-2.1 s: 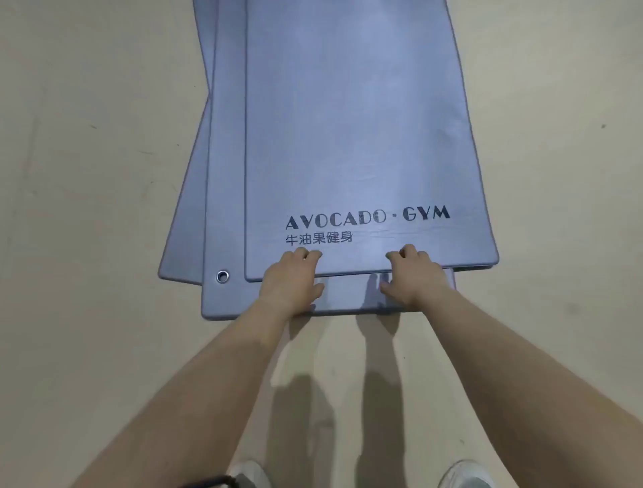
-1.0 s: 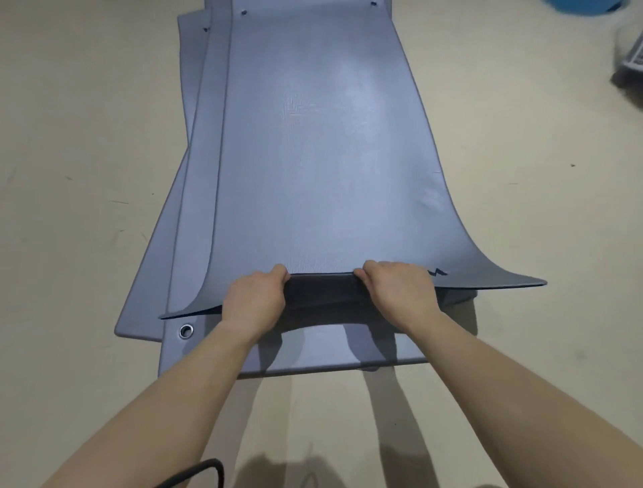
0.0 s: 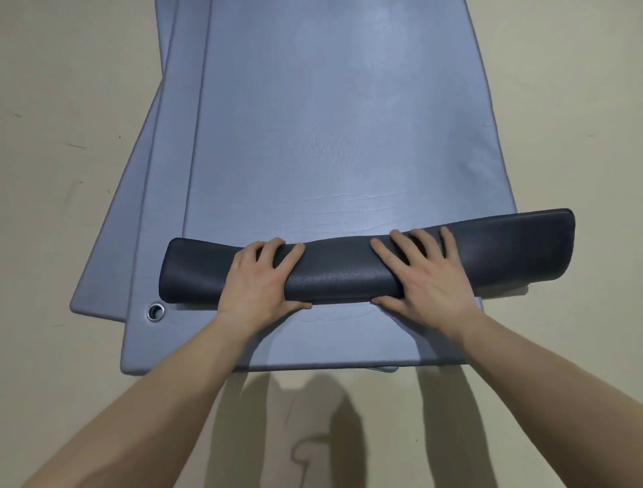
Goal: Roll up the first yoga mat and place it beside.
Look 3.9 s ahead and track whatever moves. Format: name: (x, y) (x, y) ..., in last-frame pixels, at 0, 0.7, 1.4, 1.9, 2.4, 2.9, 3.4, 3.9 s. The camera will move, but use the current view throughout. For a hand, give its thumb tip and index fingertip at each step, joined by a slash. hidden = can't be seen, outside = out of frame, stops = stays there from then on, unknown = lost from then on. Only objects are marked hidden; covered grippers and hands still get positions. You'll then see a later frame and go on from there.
blue-grey yoga mat with black underside: (344, 151) (334, 156) (335, 157) (331, 140) (335, 141) (334, 146) (336, 139) (340, 147)
left hand: (309, 304)/(293, 247) (304, 339)/(281, 321) (317, 300)/(295, 227) (305, 293)/(307, 234) (299, 300)/(291, 226) (309, 289)/(303, 213) (313, 279)/(300, 195) (312, 278)/(296, 194)
right hand: (373, 301)/(383, 240) (370, 359)/(394, 299) (377, 303)/(383, 221) (379, 297)/(374, 230) (368, 290)/(369, 237) (369, 307)/(373, 225) (373, 272)/(363, 191) (377, 275)/(371, 194)

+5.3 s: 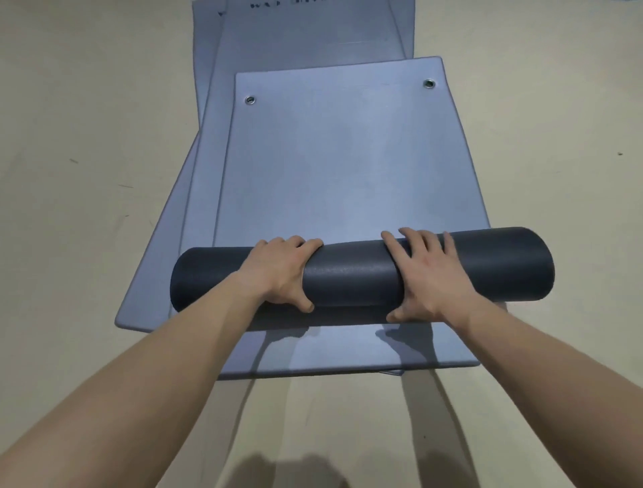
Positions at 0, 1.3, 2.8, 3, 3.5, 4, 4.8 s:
blue-grey yoga mat with black underside: (354, 211) (351, 208) (342, 218) (342, 212) (349, 240) (351, 208) (351, 223)
left hand: (314, 310)/(320, 246) (331, 289)/(317, 211) (301, 284)/(291, 202) (301, 263)/(294, 187) (303, 279)/(313, 215) (319, 224)/(302, 163) (323, 206)/(286, 198)
right hand: (383, 318)/(386, 233) (401, 302)/(388, 217) (358, 264)/(358, 179) (372, 280)/(368, 202) (375, 302)/(374, 220) (354, 250)/(363, 169) (337, 218)/(382, 199)

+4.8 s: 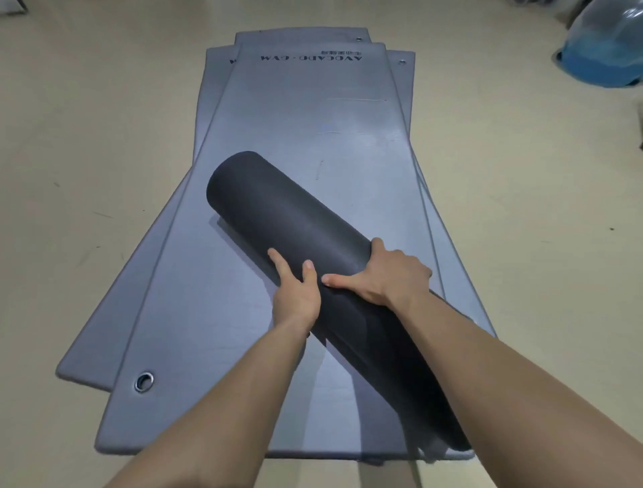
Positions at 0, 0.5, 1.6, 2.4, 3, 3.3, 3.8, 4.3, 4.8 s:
blue-grey yoga mat with black underside: (337, 282) (361, 310) (553, 272) (572, 260) (570, 264) (570, 256) (577, 256) (570, 251) (584, 240)
left hand: (307, 261)/(269, 248) (356, 290)/(335, 307) (607, 252)/(537, 252) (614, 204)/(593, 190) (608, 212)/(603, 186) (586, 174)/(588, 165) (581, 169)/(581, 160) (591, 192)/(600, 184) outside
right hand: (321, 278)/(371, 258) (371, 329)/(373, 309) (590, 272)/outside (619, 257)/outside (637, 223)/(632, 239) (619, 233)/(616, 249) (593, 214)/(619, 224) (633, 229)/outside outside

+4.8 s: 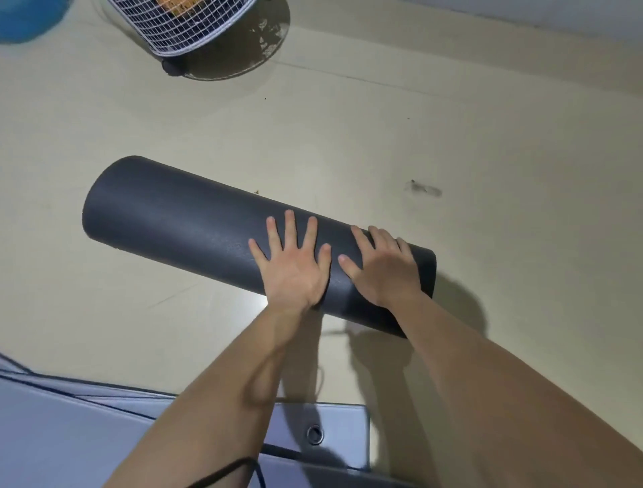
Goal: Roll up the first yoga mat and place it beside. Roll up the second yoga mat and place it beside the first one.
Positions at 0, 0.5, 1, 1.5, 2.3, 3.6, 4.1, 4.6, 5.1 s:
blue-grey yoga mat with black underside: (261, 244) (267, 250) (274, 253) (279, 253) (264, 319) stops
blue-grey yoga mat with black underside: (65, 438) (65, 438) (65, 438) (65, 438) (65, 438) outside outside outside outside
left hand: (325, 243)/(310, 217) (324, 252)/(308, 223) (325, 250)/(308, 222) (339, 284)/(321, 251) outside outside outside outside outside
right hand: (347, 251)/(360, 228) (363, 264)/(378, 237) (362, 262)/(374, 237) (365, 254)/(374, 228) outside/(235, 479) outside outside outside outside

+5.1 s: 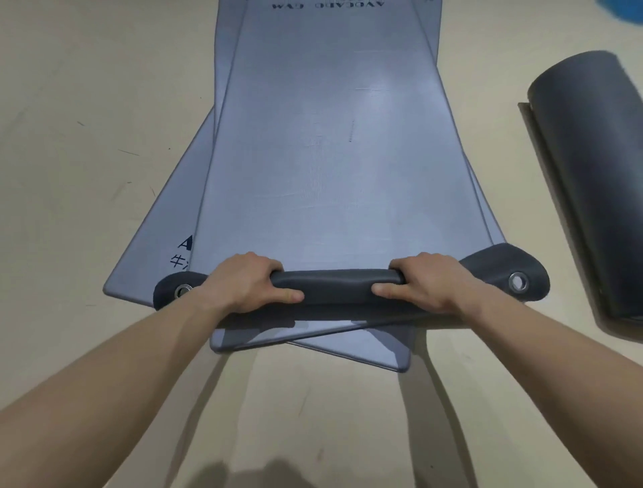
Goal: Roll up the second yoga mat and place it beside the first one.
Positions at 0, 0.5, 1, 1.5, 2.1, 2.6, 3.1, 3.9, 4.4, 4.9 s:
blue-grey yoga mat with black underside: (332, 156) (338, 157) (338, 154) (347, 168) (348, 174) (352, 175) (357, 180) (359, 188) stops
left hand: (303, 294)/(276, 288) (319, 272)/(315, 250) (318, 280)/(316, 223) (323, 297)/(319, 264) (324, 285)/(323, 239) (313, 284)/(316, 229) (313, 288)/(313, 224) (320, 306)/(320, 229) (315, 286)/(312, 219) (315, 287)/(314, 221)
right hand: (373, 283)/(403, 285) (366, 240)/(387, 243) (364, 276)/(372, 222) (389, 306)/(389, 252) (394, 294)/(390, 230) (388, 287)/(379, 235) (389, 286)/(382, 226) (395, 290)/(386, 227) (400, 278)/(385, 215) (392, 282)/(386, 222)

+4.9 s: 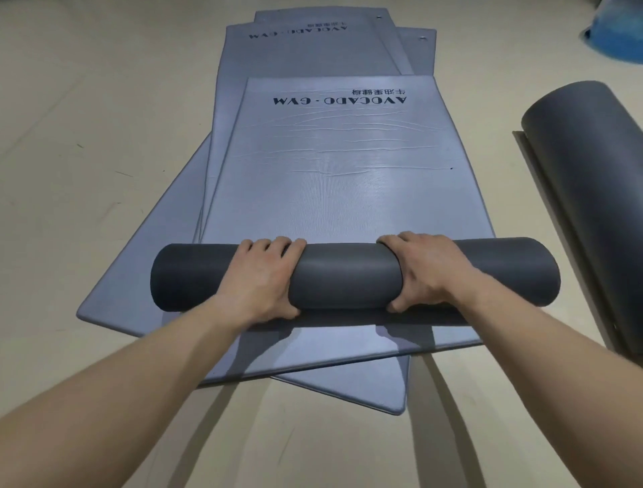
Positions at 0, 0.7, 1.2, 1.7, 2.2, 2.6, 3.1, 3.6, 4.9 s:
blue-grey yoga mat with black underside: (347, 211) (349, 224) (348, 250) (347, 233) (350, 256) (353, 249) (350, 238) (354, 279) (352, 265)
left hand: (300, 315)/(302, 243) (309, 308)/(301, 247) (322, 337)/(311, 270) (314, 331)/(312, 243) (313, 341)/(313, 259) (322, 334)/(311, 247) (298, 336)/(295, 243) (293, 340)/(304, 268) (302, 296)/(309, 232)
right hand: (384, 311)/(378, 245) (357, 326)/(365, 244) (385, 367)/(377, 275) (397, 333)/(377, 254) (385, 343)/(378, 259) (380, 321)/(376, 257) (374, 315)/(366, 223) (379, 350)/(369, 264) (385, 317)/(377, 230)

